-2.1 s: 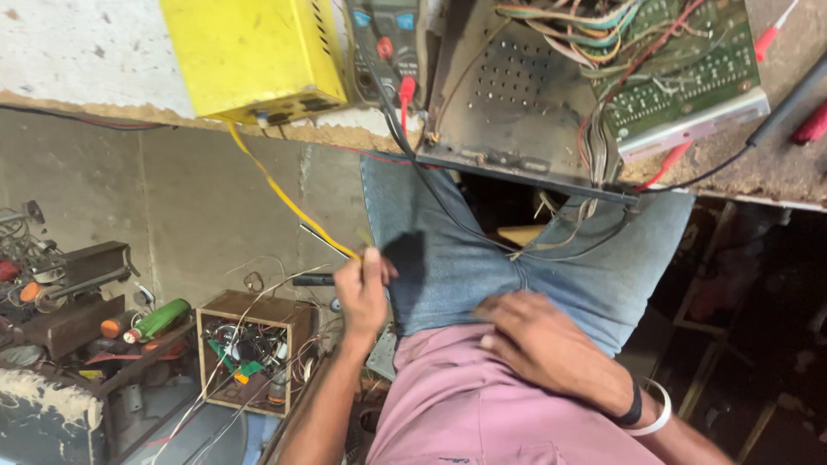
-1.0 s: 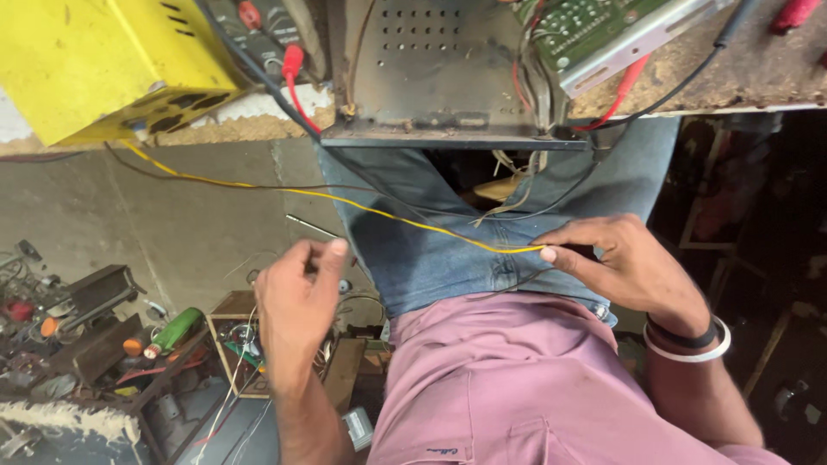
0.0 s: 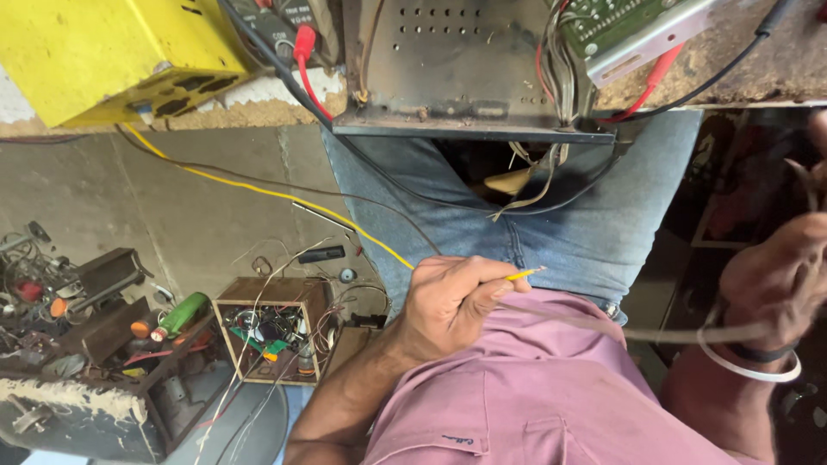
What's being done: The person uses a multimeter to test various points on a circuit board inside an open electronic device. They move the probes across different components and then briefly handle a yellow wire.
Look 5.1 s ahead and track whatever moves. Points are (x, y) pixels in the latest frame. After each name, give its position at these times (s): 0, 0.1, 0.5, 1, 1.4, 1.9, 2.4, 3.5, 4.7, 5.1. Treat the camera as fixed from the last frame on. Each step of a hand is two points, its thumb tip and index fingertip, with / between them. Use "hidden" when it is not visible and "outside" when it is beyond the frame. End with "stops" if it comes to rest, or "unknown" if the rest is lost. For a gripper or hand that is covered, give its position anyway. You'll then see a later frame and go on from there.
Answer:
yellow wire: (323, 211) (326, 208) (324, 201) (321, 196) (315, 196) (309, 195) stops
brown knotted wire: (530, 314) (529, 318) (521, 332) stops
left hand: (505, 285)/(511, 273) (513, 290)/(519, 280) (515, 300)/(524, 290) stops
right hand: (797, 211)/(741, 165) (795, 244)/(717, 177) (706, 291)/(645, 244) (598, 285)/(604, 268) (588, 281)/(599, 265) (582, 276)/(594, 266) (579, 277)/(592, 264) stops

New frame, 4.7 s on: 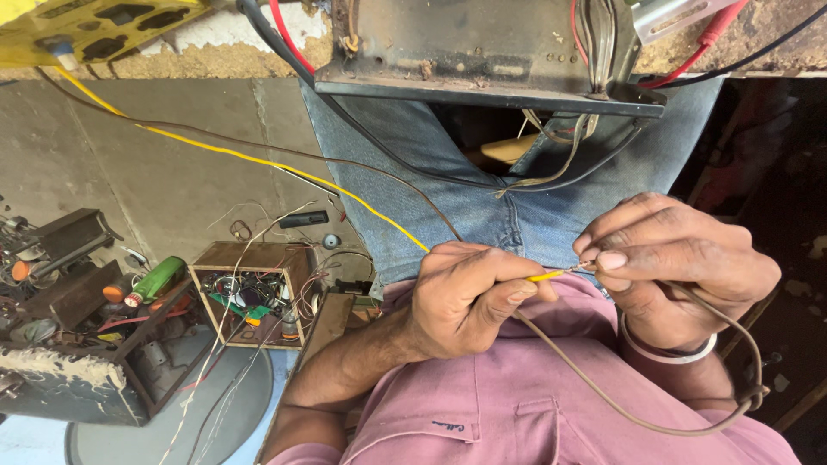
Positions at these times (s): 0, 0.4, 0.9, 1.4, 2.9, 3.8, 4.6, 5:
yellow wire: (302, 173) (302, 174) (316, 180) (321, 206) (313, 181) (333, 200) (314, 206) (318, 198)
brown knotted wire: (527, 324) (529, 325) (536, 326) (529, 322) (517, 266) (579, 283) (597, 275) (598, 283)
thin black wire: hidden hidden hidden hidden (601, 146) (603, 198) (624, 229) (644, 224)
left hand: (531, 288)/(540, 277) (532, 289)/(541, 279) (535, 286)/(540, 278) (524, 277)/(529, 269) (529, 241)/(527, 238) (592, 284)/(580, 251) (588, 261)/(557, 261) (587, 273)/(552, 277)
right hand: (594, 272)/(609, 252) (599, 273)/(615, 253) (638, 263)/(642, 238) (599, 251)/(615, 239) (616, 189)/(621, 151) (640, 259)/(639, 242) (637, 297)/(673, 294) (666, 273)/(714, 281)

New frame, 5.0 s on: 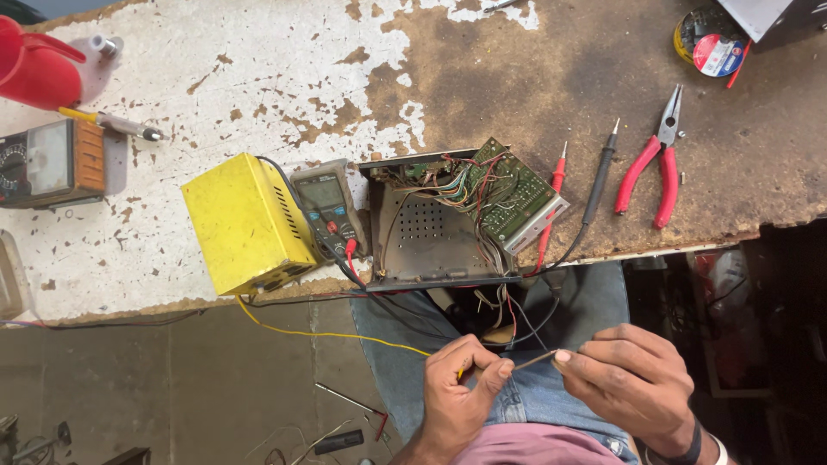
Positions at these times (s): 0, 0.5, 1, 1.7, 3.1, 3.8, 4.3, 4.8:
brown knotted wire: (519, 367) (522, 381) (523, 389) (520, 374) (444, 344) (434, 350) (441, 345) (489, 362)
thin black wire: (527, 324) (526, 327) (522, 327) (518, 334) (526, 332) (502, 332) (516, 325) (507, 321)
left hand: (514, 363)/(498, 373) (517, 382)/(495, 393) (517, 394)/(495, 398) (525, 378)/(514, 366) (520, 374)/(516, 364) (527, 402)/(514, 388) (526, 386)/(508, 366) (523, 356)/(516, 336)
right hand: (553, 353)/(567, 349) (550, 359)/(558, 346) (547, 368)/(550, 354) (528, 374)/(538, 362) (550, 358)/(581, 322) (511, 375)/(532, 319) (542, 349)/(551, 306) (558, 328)/(562, 298)

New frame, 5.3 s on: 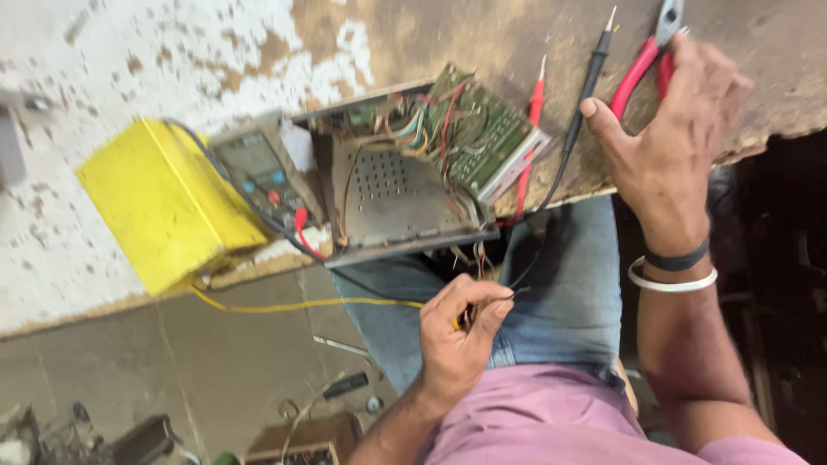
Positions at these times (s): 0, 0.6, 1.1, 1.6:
yellow wire: (323, 302) (320, 320) (324, 315) (326, 308)
thin black wire: (498, 284) (495, 274) (487, 266) (499, 276)
red-handled pliers: (651, 54) (800, 164) (683, 248) (604, 304)
left hand: (510, 303)/(502, 293) (512, 297)/(507, 289) (497, 290)/(495, 289) (510, 298)/(510, 287)
right hand: (590, 110)/(681, 43) (779, 204)/(715, 170) (530, 406)/(540, 391) (560, 308)/(554, 301)

